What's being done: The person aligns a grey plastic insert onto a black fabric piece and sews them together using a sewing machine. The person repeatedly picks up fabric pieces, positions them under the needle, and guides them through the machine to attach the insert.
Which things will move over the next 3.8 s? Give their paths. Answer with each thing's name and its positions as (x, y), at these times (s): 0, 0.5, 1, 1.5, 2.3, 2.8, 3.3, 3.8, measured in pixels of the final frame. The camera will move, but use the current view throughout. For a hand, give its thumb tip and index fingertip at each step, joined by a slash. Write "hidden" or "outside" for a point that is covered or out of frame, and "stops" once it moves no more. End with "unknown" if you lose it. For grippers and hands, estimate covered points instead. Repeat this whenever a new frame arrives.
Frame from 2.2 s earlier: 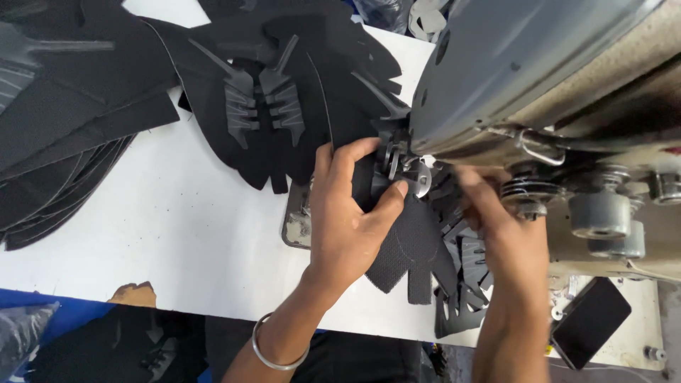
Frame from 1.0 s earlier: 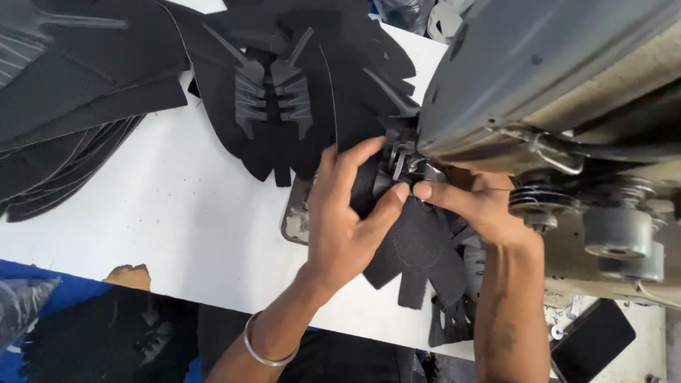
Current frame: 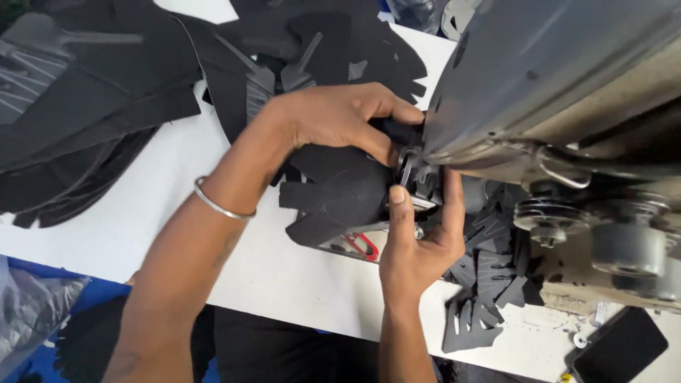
black fabric shoe upper with grey insert: (356, 186) (359, 183) (369, 202) (409, 210) (404, 199) (404, 202) (367, 186) (419, 190)
left hand: (393, 167)/(431, 153) (398, 165)/(431, 140) (396, 166)/(429, 122) (393, 184)/(392, 150) (381, 173)/(395, 142) (382, 169)/(396, 138) (407, 211)/(395, 203) (393, 181)/(392, 156)
right hand: (401, 187)/(450, 163) (374, 265)/(429, 235) (418, 264)/(464, 229) (432, 260)/(453, 225) (403, 242)/(425, 220) (406, 243)/(424, 223) (483, 178)/(494, 158) (460, 238)/(475, 221)

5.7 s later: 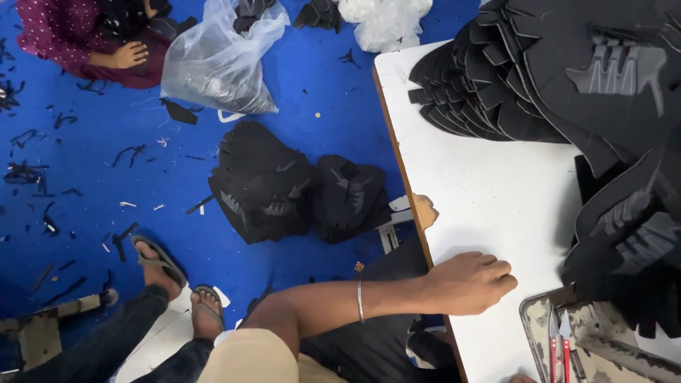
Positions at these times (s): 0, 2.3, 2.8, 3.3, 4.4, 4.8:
left hand: (497, 289)/(501, 283) (503, 298)/(502, 286) (504, 289)/(510, 280) (515, 289)/(518, 281) (501, 269)/(482, 264) unknown

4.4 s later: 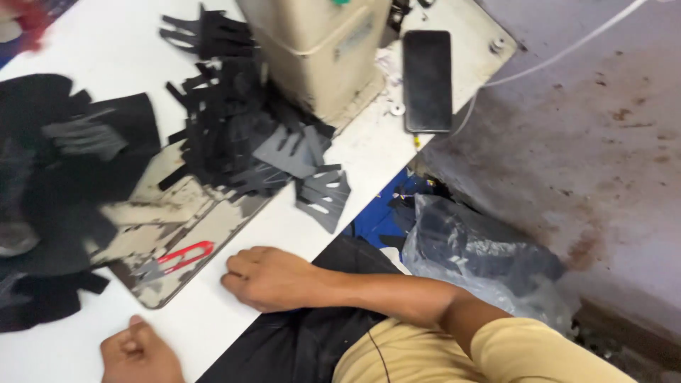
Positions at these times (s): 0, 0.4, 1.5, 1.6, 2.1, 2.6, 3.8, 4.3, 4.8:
grey slotted plastic insert: (323, 198) (323, 198) (323, 198) (323, 198) (323, 198) (323, 198) (323, 198) (323, 198) (258, 217)
right hand: (244, 296)/(242, 285) (256, 292)/(245, 281) (250, 297)/(238, 287) (247, 304)/(236, 295) (221, 336)/(212, 330) (263, 172)/(242, 147) unknown

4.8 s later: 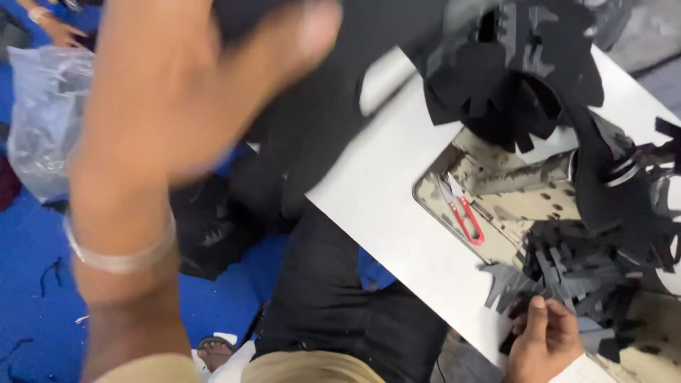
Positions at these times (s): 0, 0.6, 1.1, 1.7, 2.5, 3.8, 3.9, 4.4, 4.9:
black fabric shoe upper: (331, 65) (340, 199) (347, 196) (347, 196) (348, 199) (443, 303) (441, 301) (444, 295) (441, 292)
grey slotted plastic insert: (509, 287) (397, 215) (349, 190) (351, 193) (355, 196) (459, 347) (458, 343) (455, 335) (452, 331)
right hand: (541, 302)/(540, 308) (425, 202)/(427, 194) (366, 173)/(365, 170) (367, 176)/(366, 173) (412, 204)/(418, 192) (473, 360)/(500, 331) (470, 358)/(499, 329) (473, 347)/(498, 318) (471, 342)/(496, 312)

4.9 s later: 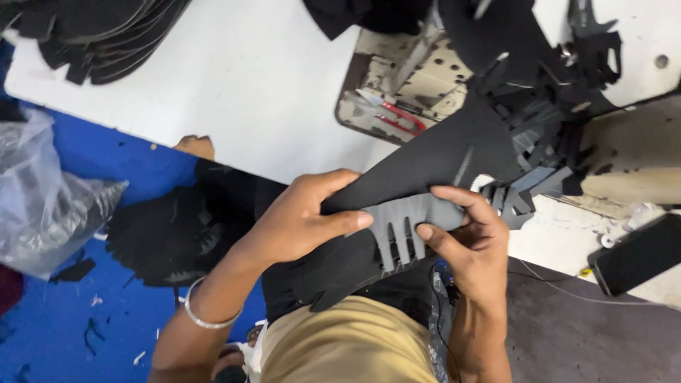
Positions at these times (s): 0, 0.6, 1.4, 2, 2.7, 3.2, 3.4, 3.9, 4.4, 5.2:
black fabric shoe upper: (394, 197) (399, 184) (416, 177) (457, 124) (387, 71) (397, 34) (403, 26) outside outside outside
grey slotted plastic insert: (402, 226) (405, 212) (401, 213) (416, 164) (422, 75) (438, 41) (441, 29) (466, 20) (462, 15) (456, 19)
left hand: (372, 221)/(375, 201) (385, 204)/(367, 174) (393, 201)/(405, 187) (410, 140)/(427, 135) (430, 31)/(443, 39) (447, 2)/outside outside (453, 30)/(464, 3) (463, 56)/(477, 32) (492, 56)/(483, 33)
right hand: (424, 229)/(438, 192) (416, 216)/(431, 176) (413, 227)/(429, 191) (430, 189)/(466, 155) (437, 96)/(483, 51) (464, 54)/(506, 11) (467, 44)/(511, 9) (472, 85)/(471, 82) (472, 78)/(471, 64) (493, 57)/(508, 26)

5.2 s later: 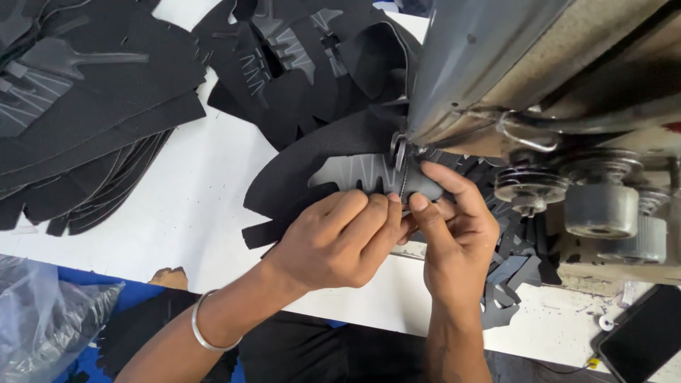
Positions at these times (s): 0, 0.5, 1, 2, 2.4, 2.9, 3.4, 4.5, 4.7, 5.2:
black fabric shoe upper with grey insert: (372, 64) (372, 64) (372, 64) (372, 64) (372, 64) (372, 64) (372, 64) (274, 72) (252, 76) (236, 69)
black fabric shoe upper: (330, 160) (326, 162) (340, 205) (327, 181) (380, 195) (365, 161) (366, 164) (367, 171) (346, 179) (338, 172)
grey slotted plastic insert: (372, 176) (365, 177) (373, 181) (359, 162) (378, 180) (382, 174) (384, 183) (323, 200) stops
left hand: (405, 215)/(392, 196) (370, 223)/(383, 198) (380, 188)/(370, 145) (372, 155)/(382, 138) (376, 163)/(384, 150) (378, 162)/(376, 150) (376, 170)/(378, 156) (312, 154)/(293, 143) (292, 154)/(268, 138) (289, 158)/(267, 135)
right hand: (417, 198)/(426, 167) (404, 200)/(424, 168) (396, 197)/(423, 164) (398, 185)/(439, 160) (458, 246)/(515, 219) unknown

